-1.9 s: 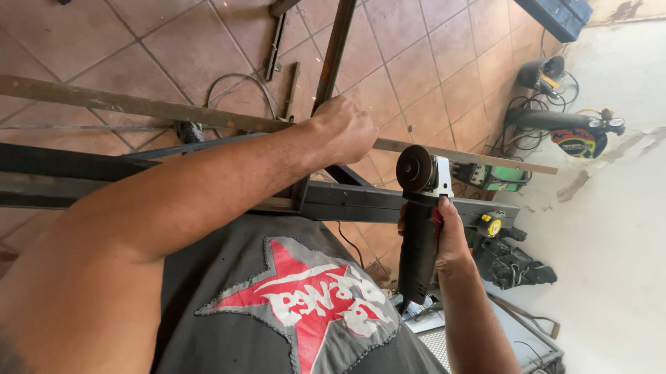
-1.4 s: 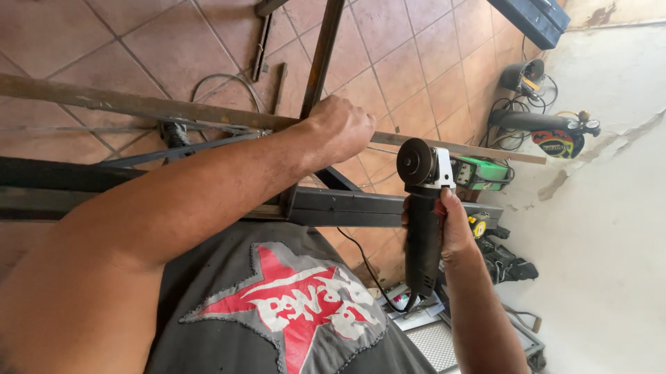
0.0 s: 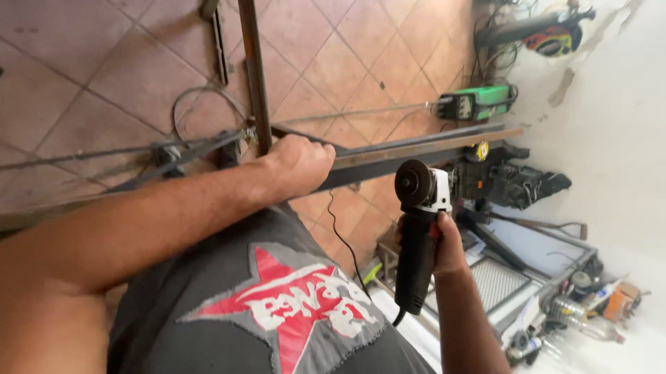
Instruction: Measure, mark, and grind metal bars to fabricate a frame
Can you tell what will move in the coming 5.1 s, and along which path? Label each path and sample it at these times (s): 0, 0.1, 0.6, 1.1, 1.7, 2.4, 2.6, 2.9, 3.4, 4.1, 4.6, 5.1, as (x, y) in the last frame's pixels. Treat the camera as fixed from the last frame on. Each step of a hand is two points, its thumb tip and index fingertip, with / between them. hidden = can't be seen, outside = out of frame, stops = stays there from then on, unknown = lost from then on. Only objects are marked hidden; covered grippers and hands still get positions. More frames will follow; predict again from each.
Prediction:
black corded angle grinder: (418, 231) (411, 236) (392, 218) (391, 219) (392, 218) (391, 212) (391, 212) (395, 212) (392, 212) (388, 218) (387, 217) (391, 211)
right hand: (432, 204)/(412, 213) (418, 206)/(408, 218) (389, 189)/(390, 200) (387, 190)/(381, 192) (387, 187)/(382, 192) (394, 182)/(383, 199) (391, 190)/(379, 199) (399, 189)/(380, 194) (390, 192)/(382, 198) (386, 196)/(378, 202) (387, 191)/(379, 197) (388, 187)/(381, 189)

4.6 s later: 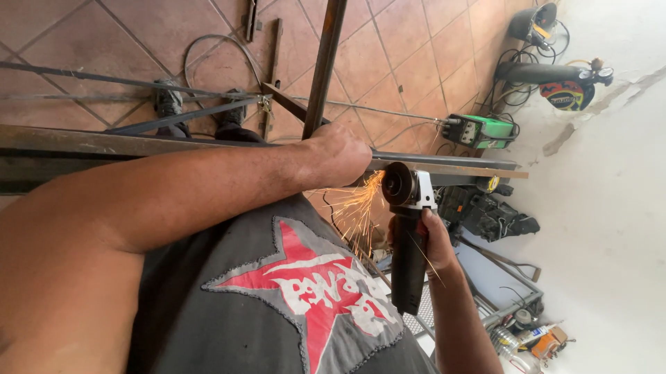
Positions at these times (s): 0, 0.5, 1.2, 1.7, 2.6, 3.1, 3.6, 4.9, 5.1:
black corded angle grinder: (409, 232) (411, 226) (413, 222) (419, 240) (386, 309) (396, 297) (359, 317) (371, 265) (371, 263)
long rusty metal bar: (297, 155) (295, 155) (294, 154) (298, 151) (285, 160) (264, 136) (280, 158) (286, 150) (282, 149)
left hand: (357, 157)/(352, 162) (355, 158)/(347, 166) (358, 155)/(350, 162) (356, 145)/(350, 157) (350, 182)/(350, 181) (356, 180)/(355, 178) (347, 195)/(343, 180) (351, 184)/(349, 178) (350, 182)/(347, 180)
right hand: (415, 207)/(405, 210) (416, 202)/(406, 202) (429, 191)/(402, 210) (437, 212)/(417, 230) (416, 310)/(392, 286) (406, 244)/(390, 238) (383, 308)/(363, 296) (393, 256)/(367, 245) (392, 256)/(366, 243)

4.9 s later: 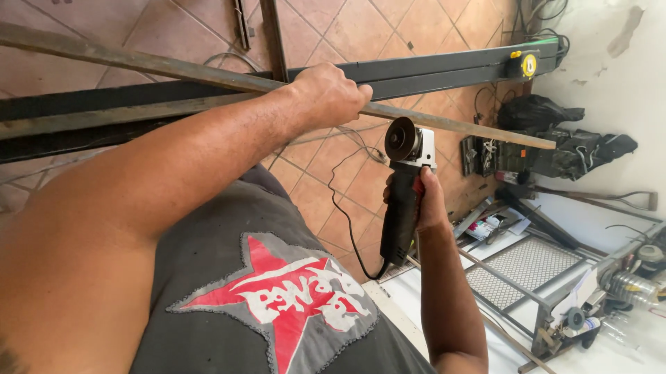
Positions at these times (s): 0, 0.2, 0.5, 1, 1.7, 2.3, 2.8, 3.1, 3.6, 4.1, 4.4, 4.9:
black corded angle grinder: (405, 189) (405, 187) (404, 187) (407, 183) (407, 192) (407, 185) (404, 186) (405, 177) (408, 176) (404, 196) (399, 190) (414, 172)
long rusty metal bar: (273, 86) (271, 86) (272, 88) (274, 88) (282, 96) (286, 98) (287, 100) (290, 99) stops
right hand: (425, 170)/(395, 171) (424, 170)/(393, 170) (422, 166)/(392, 170) (428, 164)/(393, 163) (428, 160)/(390, 178) (427, 150)/(394, 173) (423, 152)/(391, 172) (423, 141)/(396, 165) (419, 141)/(402, 163) (417, 162)/(394, 185) (406, 148)/(400, 181) (434, 142)/(392, 156)

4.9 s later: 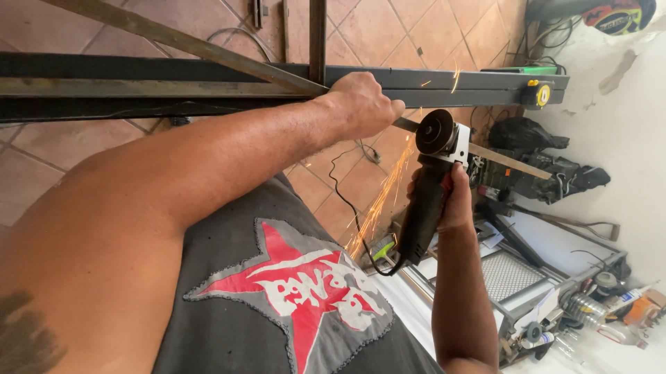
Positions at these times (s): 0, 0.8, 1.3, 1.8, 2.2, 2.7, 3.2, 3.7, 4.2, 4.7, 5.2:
black corded angle grinder: (432, 184) (430, 191) (429, 189) (429, 189) (414, 210) (398, 236) (412, 246) (516, 246) (524, 297) outside outside
long rusty metal bar: (302, 85) (297, 86) (296, 84) (298, 82) (294, 81) (300, 83) (297, 40) stops
left hand: (376, 109)/(378, 113) (375, 111)/(379, 114) (374, 109)/(378, 113) (375, 107)/(378, 111) (376, 115)/(378, 112) (378, 108)/(373, 106) (381, 152)/(377, 150) (443, 254)/(438, 219) (459, 292)/(459, 267) (498, 346)/(501, 326) (527, 340)/(531, 332)
right hand: (458, 158)/(412, 166) (448, 166)/(416, 170) (449, 162)/(422, 172) (450, 162)/(414, 169) (435, 187)/(404, 190) (402, 230)/(390, 208) (416, 237)/(412, 221) (477, 226)/(478, 205) (445, 270)/(458, 264) (484, 354)/(482, 344) (494, 373)/(492, 366)

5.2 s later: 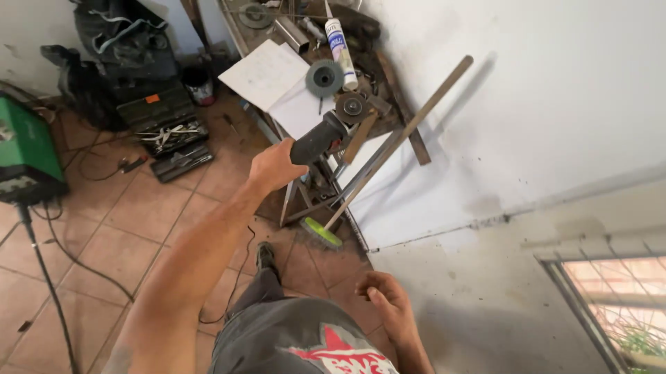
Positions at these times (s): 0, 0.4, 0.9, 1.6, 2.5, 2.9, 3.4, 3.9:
black corded angle grinder: (326, 133) (334, 114) (319, 125) stops
left hand: (307, 170)/(296, 151) (313, 143)/(304, 127) (252, 245)/(240, 238) outside outside outside outside outside
right hand: (370, 289)/(362, 279) (356, 210)/(351, 202) (284, 248)/(270, 246) outside outside outside outside outside

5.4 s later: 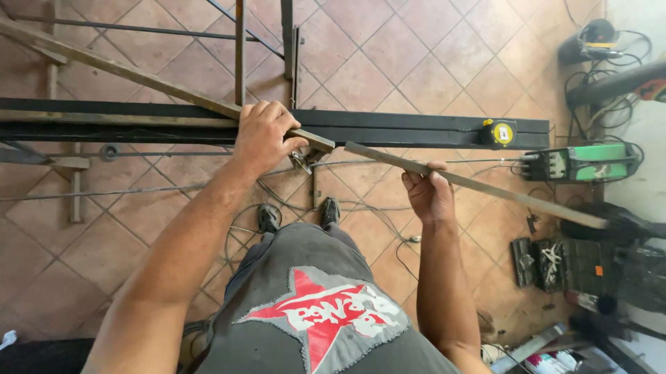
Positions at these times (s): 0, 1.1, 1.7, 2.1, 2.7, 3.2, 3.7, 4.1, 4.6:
long rusty metal bar: (177, 90) (215, 149) (215, 149) (215, 149) (215, 149) (215, 149) (163, 91) (179, 73) (183, 74)
short rusty metal bar: (473, 185) (405, 284) outside outside (384, 319) (219, 204) (229, 121) (238, 116) (241, 118)
left hand: (308, 144)/(295, 125) (419, 320)/(430, 300) outside outside (392, 368)/(395, 332) (234, 225)/(242, 205) (171, 120)/(181, 103) (182, 100)/(193, 85) (185, 111)/(194, 93)
right hand: (435, 175)/(433, 165) (377, 290)/(370, 281) outside outside (385, 354)/(397, 343) (260, 238)/(258, 217) (250, 137)/(251, 128) (263, 115)/(263, 106) (271, 116)/(271, 116)

